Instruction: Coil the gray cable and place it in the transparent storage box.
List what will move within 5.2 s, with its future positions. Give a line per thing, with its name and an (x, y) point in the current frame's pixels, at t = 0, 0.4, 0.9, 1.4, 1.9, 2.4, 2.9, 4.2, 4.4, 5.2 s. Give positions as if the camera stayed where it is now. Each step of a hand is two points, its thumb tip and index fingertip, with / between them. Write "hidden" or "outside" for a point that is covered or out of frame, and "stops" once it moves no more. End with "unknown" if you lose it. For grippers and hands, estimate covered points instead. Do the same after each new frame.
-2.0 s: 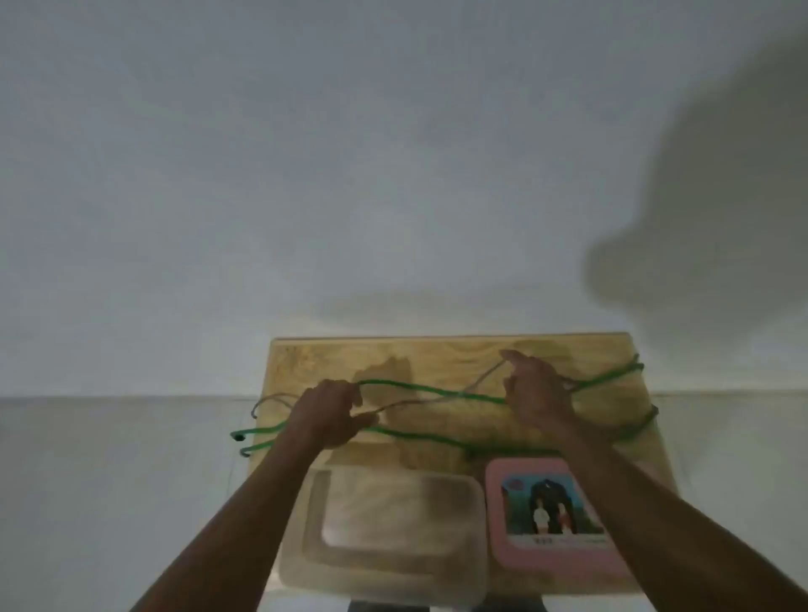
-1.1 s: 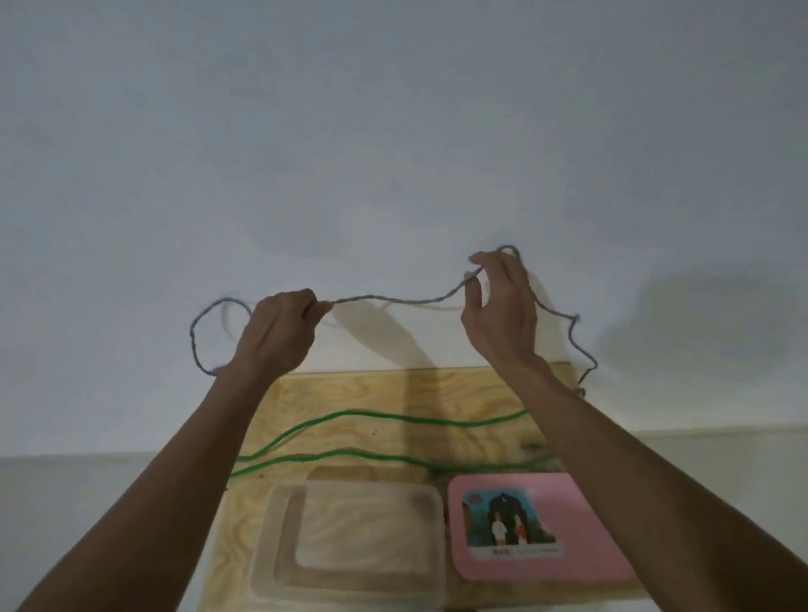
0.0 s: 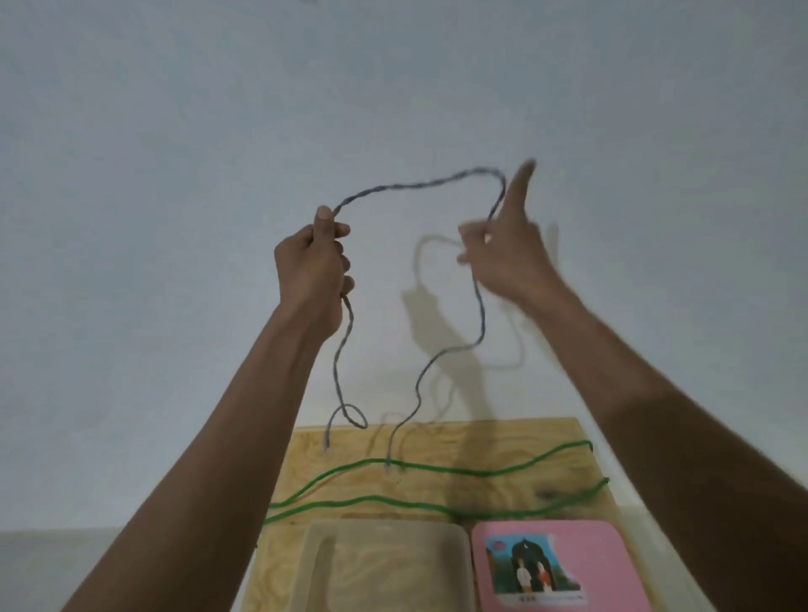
gray cable: (436, 182) (433, 217) (487, 295) (431, 314) (498, 334) (552, 404) (505, 347) (406, 334) (387, 290) (407, 300)
left hand: (322, 209)/(348, 234) (325, 211)/(352, 229) (405, 371)/(405, 404) (286, 306)/(312, 312) (352, 333)/(384, 377) (355, 295)/(381, 302) (349, 263)/(373, 268) (404, 285)/(411, 311) (390, 256)/(410, 271) (413, 257)/(422, 284)
right hand: (466, 234)/(532, 165) (375, 400)/(369, 397) (392, 278)/(387, 283) (347, 386)/(336, 381) (348, 349)/(349, 350) (374, 369)/(362, 375) (357, 344)/(353, 363) (391, 281)/(389, 291) (379, 336)/(376, 358) (400, 294)/(398, 300)

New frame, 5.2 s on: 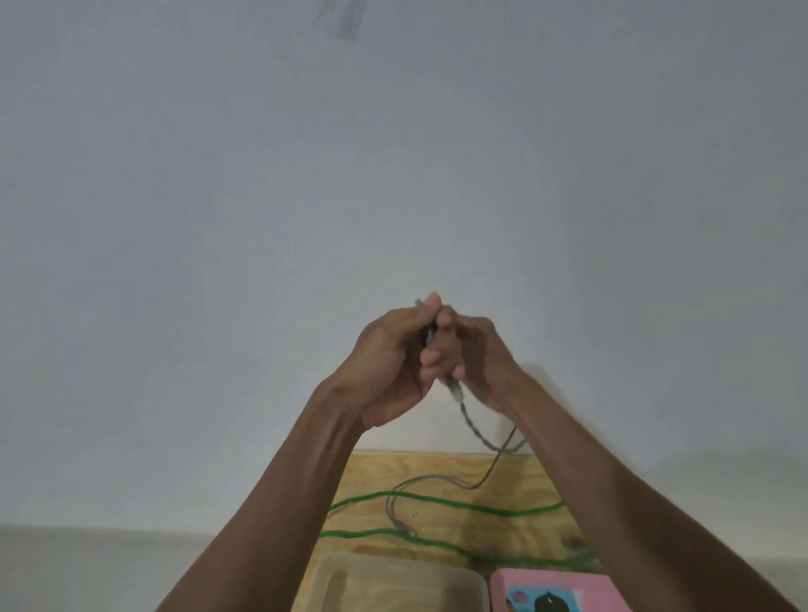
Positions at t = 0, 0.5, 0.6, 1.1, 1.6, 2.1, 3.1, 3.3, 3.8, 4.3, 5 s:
gray cable: (433, 341) (405, 324) (417, 354) (432, 319) (427, 349) (433, 313) (444, 344) (431, 311) (423, 357) (448, 337) (428, 316)
left hand: (441, 298)/(450, 328) (412, 304)/(413, 341) (423, 307)/(438, 368) (435, 276)/(450, 300) (431, 297)/(452, 358) (434, 267)/(457, 297) (459, 304)/(471, 339) (433, 268)/(453, 292) (427, 308)/(438, 374) (451, 291)/(476, 327) (450, 311)/(441, 365)
right hand: (425, 330)/(423, 339) (425, 346)/(423, 354) (438, 318)/(441, 319) (416, 359)/(415, 389) (438, 304)/(441, 303) (439, 346)/(426, 363) (449, 327)/(438, 347) (428, 362)/(415, 376) (438, 334)/(438, 331) (450, 357)/(441, 373) (456, 334)/(457, 346)

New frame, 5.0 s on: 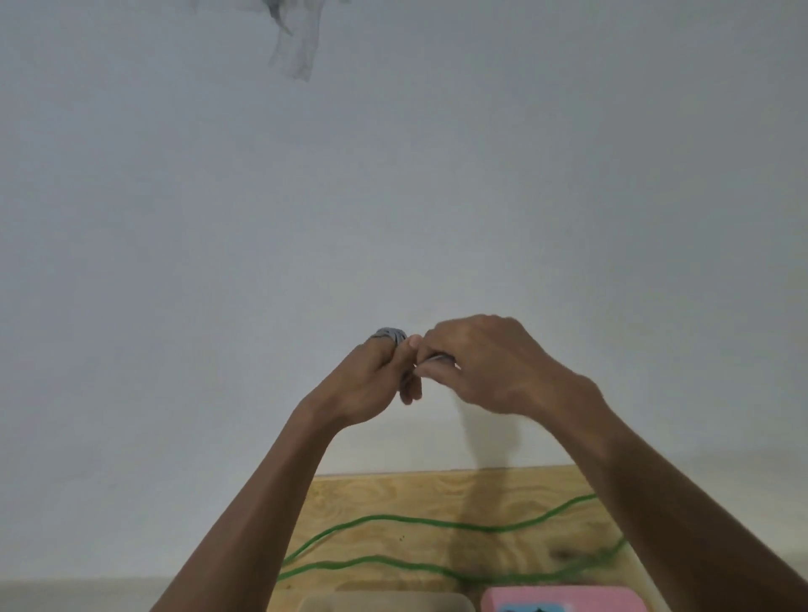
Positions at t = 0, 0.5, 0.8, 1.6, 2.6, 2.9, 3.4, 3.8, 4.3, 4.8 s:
gray cable: (394, 341) (394, 362) (403, 368) (416, 367) (382, 371) (371, 368) (405, 391) (399, 372) (391, 379) (375, 385)
left hand: (416, 334)/(410, 388) (394, 300)/(406, 382) (376, 289)/(381, 361) (395, 302)/(378, 359) (363, 296)/(354, 366) (347, 293)/(331, 364) (410, 317)/(394, 374) (381, 309)/(369, 366) (370, 320)/(370, 378) (352, 328)/(358, 375)
right hand: (421, 357)/(424, 369) (404, 333)/(414, 347) (403, 325)/(417, 342) (419, 342)/(402, 339) (387, 369)/(369, 346) (408, 332)/(403, 334) (410, 319)/(422, 315) (391, 381)/(384, 376) (393, 387)/(386, 346) (393, 361)/(390, 356)

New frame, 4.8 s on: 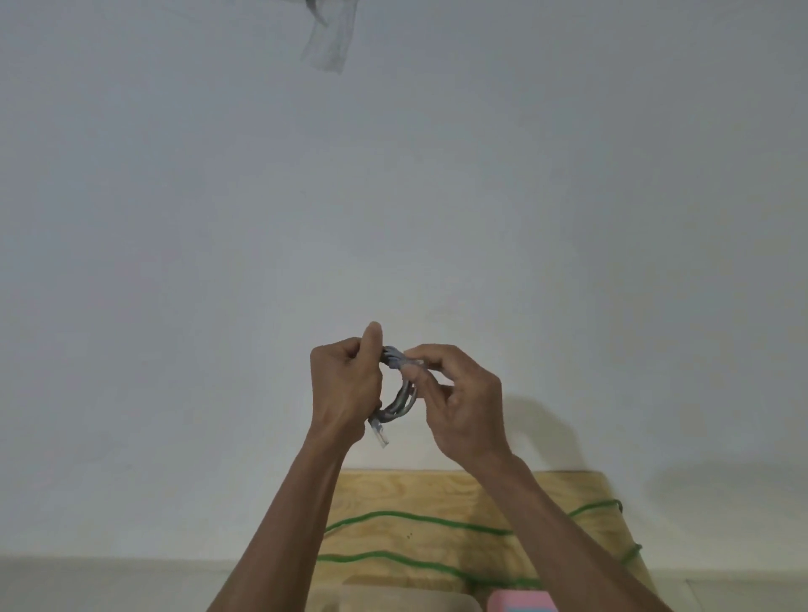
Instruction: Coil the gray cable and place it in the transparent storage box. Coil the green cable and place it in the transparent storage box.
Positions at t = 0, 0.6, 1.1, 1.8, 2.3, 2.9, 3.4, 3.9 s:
gray cable: (394, 382) (382, 400) (377, 488) outside outside stops
left hand: (373, 323)/(378, 371) (357, 346)/(360, 392) (355, 423)/(368, 480) (318, 603)/(322, 574) (317, 611)/(322, 582) (316, 609)/(322, 580) (355, 565)/(350, 536) (371, 520)/(366, 498)
right hand: (414, 358)/(411, 353) (393, 388)/(394, 381) (385, 479)/(389, 467) outside outside outside/(346, 606) (399, 569)/(407, 543) (501, 534)/(502, 516)

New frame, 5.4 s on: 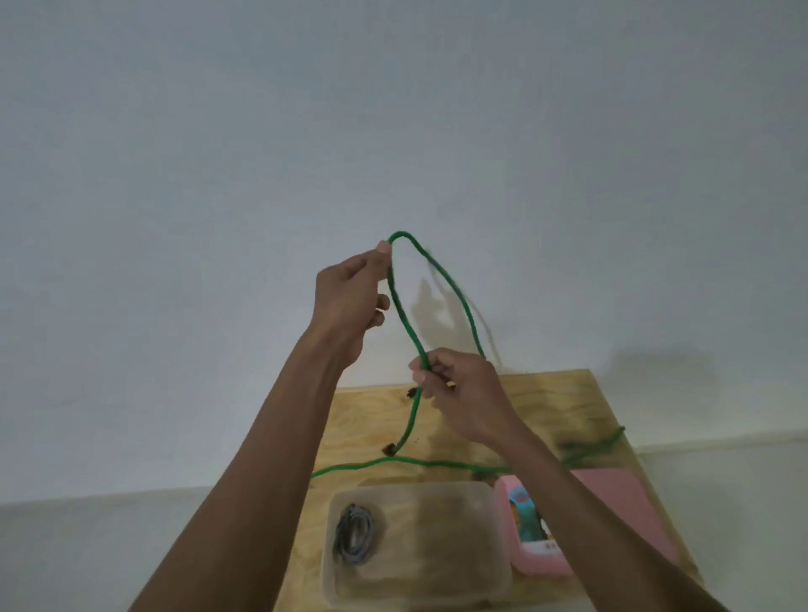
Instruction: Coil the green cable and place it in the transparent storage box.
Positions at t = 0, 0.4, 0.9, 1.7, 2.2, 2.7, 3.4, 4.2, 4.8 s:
green cable: (417, 245) (517, 233) (516, 357) (477, 261) (505, 255) (486, 253) (499, 199) (518, 244) (500, 271)
left hand: (383, 244)/(389, 260) (483, 323)/(488, 349) (537, 273)/(543, 267) (460, 239)/(464, 271) (531, 199)/(555, 228) (493, 215)/(493, 267) (532, 143)/(542, 173) (548, 172)/(577, 218) (524, 221)/(516, 293)
right hand: (417, 373)/(411, 372) (482, 254)/(477, 262) (465, 268)/(455, 264) (477, 263)/(472, 252) (490, 257)/(497, 271) (507, 249)/(499, 246) (500, 259)/(488, 272) (505, 265)/(518, 290) (521, 268)/(522, 266)

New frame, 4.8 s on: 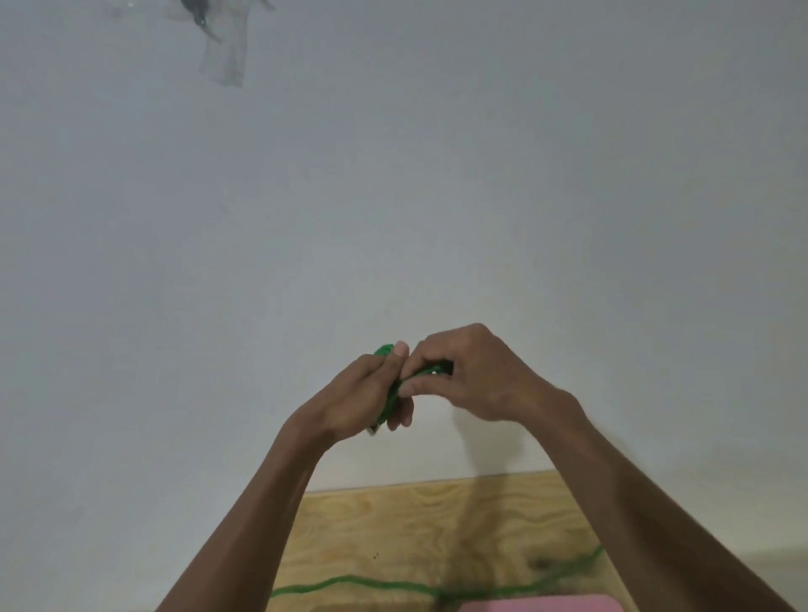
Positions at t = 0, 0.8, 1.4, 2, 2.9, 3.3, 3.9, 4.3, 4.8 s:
green cable: (393, 385) (397, 378) (367, 372) (381, 380) (395, 405) (396, 416) (347, 475) (347, 585) outside
left hand: (407, 341)/(408, 405) (367, 317)/(386, 383) (339, 320)/(369, 359) (362, 327)/(388, 370) (393, 382)/(405, 381) (390, 390)/(402, 394) (325, 441)/(347, 449) (279, 549)/(291, 544) outside
right hand: (401, 384)/(403, 383) (385, 344)/(397, 349) (367, 368)/(372, 360) (375, 368)/(381, 363) (407, 390)/(407, 371) (404, 400)/(401, 376) (349, 457)/(355, 432) (351, 563)/(357, 543) outside

